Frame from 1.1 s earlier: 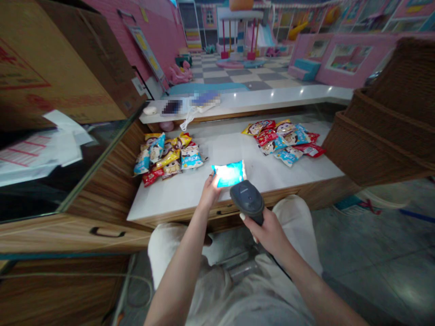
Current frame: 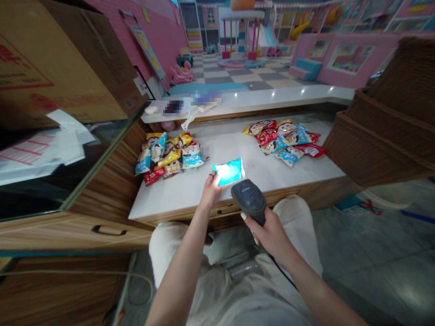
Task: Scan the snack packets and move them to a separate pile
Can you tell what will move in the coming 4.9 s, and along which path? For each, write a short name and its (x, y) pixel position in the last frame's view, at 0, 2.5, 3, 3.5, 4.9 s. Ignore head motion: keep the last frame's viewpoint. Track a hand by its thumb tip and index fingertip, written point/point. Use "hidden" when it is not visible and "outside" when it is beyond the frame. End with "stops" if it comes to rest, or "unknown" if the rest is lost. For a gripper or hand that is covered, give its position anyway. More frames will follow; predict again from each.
gray handheld barcode scanner: (250, 200) (284, 197) (275, 201) (258, 201) (256, 198)
blue snack packet: (229, 172) (186, 148) stops
red snack packet: (267, 138) (265, 146) (238, 163) (232, 170) (225, 165)
left hand: (225, 172)/(223, 168) (264, 158)/(268, 150) (226, 162)/(225, 160) (219, 169)/(219, 168) (216, 165)/(214, 163)
right hand: (244, 216)/(246, 218) (275, 207)/(278, 213) (266, 215)/(270, 220) (252, 216)/(255, 218) (249, 213)/(252, 217)

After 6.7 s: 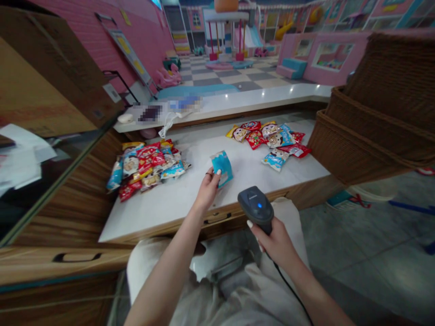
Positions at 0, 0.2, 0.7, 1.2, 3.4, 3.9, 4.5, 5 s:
gray handheld barcode scanner: (257, 207) (248, 210) (235, 210) (232, 211) (280, 207) (266, 207) (250, 208) (248, 202)
blue snack packet: (222, 168) (213, 176) (212, 176) (212, 176) (137, 153) stops
blue snack packet: (276, 159) (276, 159) (276, 159) (276, 159) (280, 156) (265, 162) (217, 171) (219, 172)
left hand: (222, 170)/(222, 165) (208, 172)/(212, 170) (210, 173)/(211, 174) (207, 171)/(213, 172) (283, 167)/(278, 152) (266, 168)/(265, 158) (205, 173)/(217, 169) (208, 172)/(218, 169)
right hand: (249, 224)/(254, 229) (242, 228)/(246, 231) (228, 227)/(232, 228) (226, 228)/(230, 228) (269, 219)/(273, 228) unknown

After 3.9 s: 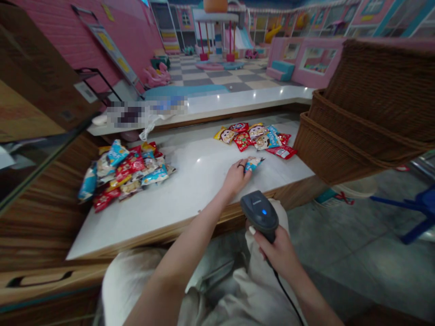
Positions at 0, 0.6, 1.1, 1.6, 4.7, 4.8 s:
gray handheld barcode scanner: (251, 213) (234, 214) (232, 209) (234, 209) hidden (234, 218)
blue snack packet: (251, 165) (201, 176) (205, 176) (205, 177) (114, 212) (114, 212)
yellow snack packet: (225, 136) (225, 136) (225, 136) (225, 136) (200, 180) (200, 184)
left hand: (252, 171)/(251, 161) (189, 179)/(203, 174) (193, 178)/(204, 174) (193, 178)/(204, 174) (179, 171)/(184, 178) (178, 172)/(183, 180)

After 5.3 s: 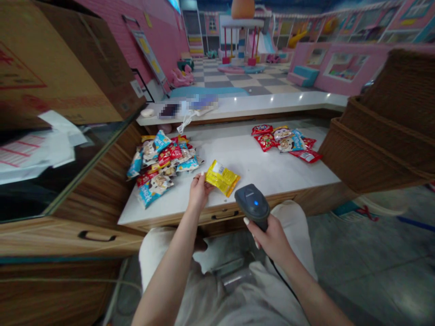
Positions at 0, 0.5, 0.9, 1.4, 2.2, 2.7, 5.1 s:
gray handheld barcode scanner: (254, 205) (246, 204) (241, 203) (238, 203) (241, 203) (246, 204) hidden
yellow snack packet: (222, 178) (223, 177) (222, 179) (222, 179) (220, 179) (149, 181) (145, 181)
red snack packet: (266, 142) (266, 142) (266, 142) (266, 142) (266, 142) (266, 142) (228, 176)
left hand: (206, 169)/(205, 176) (216, 176)/(210, 170) (218, 177)/(210, 172) (213, 174)/(208, 174) (208, 171)/(206, 170) (160, 182)/(152, 175) (224, 173)/(222, 173)
right hand: (245, 221)/(250, 226) (239, 220)/(242, 222) (235, 218)/(238, 220) (231, 217)/(235, 218) (234, 218)/(238, 220) (237, 219)/(240, 221) unknown

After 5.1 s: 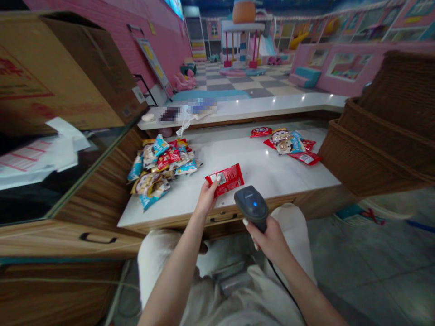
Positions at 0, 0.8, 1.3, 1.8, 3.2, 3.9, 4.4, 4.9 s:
gray handheld barcode scanner: hidden (244, 207) (246, 208) (247, 207) (284, 196) (269, 203) (256, 209) (239, 208)
red snack packet: (226, 179) (225, 180) (225, 182) (159, 158) (148, 163) stops
red snack packet: (261, 132) (261, 132) (261, 132) (261, 132) (263, 129) (252, 136) (220, 171) (217, 173)
left hand: (221, 176)/(220, 175) (218, 174)/(222, 177) (218, 175)/(221, 178) (160, 163)/(158, 157) (261, 141)/(262, 128) (251, 142)/(250, 137) (215, 173)/(217, 172) (211, 171)/(217, 172)

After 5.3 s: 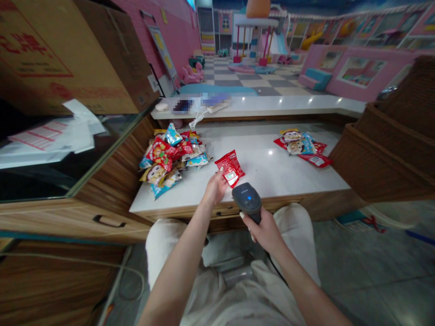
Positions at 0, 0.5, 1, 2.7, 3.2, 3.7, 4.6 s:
gray handheld barcode scanner: (247, 201) (252, 203) (259, 203) hidden (299, 205) (291, 211) (258, 209)
red snack packet: (230, 168) (228, 168) (205, 175) stops
yellow snack packet: (292, 136) (292, 136) (292, 136) (292, 136) (253, 150) (241, 162) (241, 179)
left hand: (224, 167)/(229, 168) (225, 167)/(224, 167) (206, 186)/(208, 171) (305, 162)/(301, 151) (269, 165)/(268, 146) (240, 156)/(242, 150) (233, 171)/(239, 171)
right hand: (241, 214)/(243, 216) (245, 216)/(247, 218) (250, 216)/(253, 219) unknown

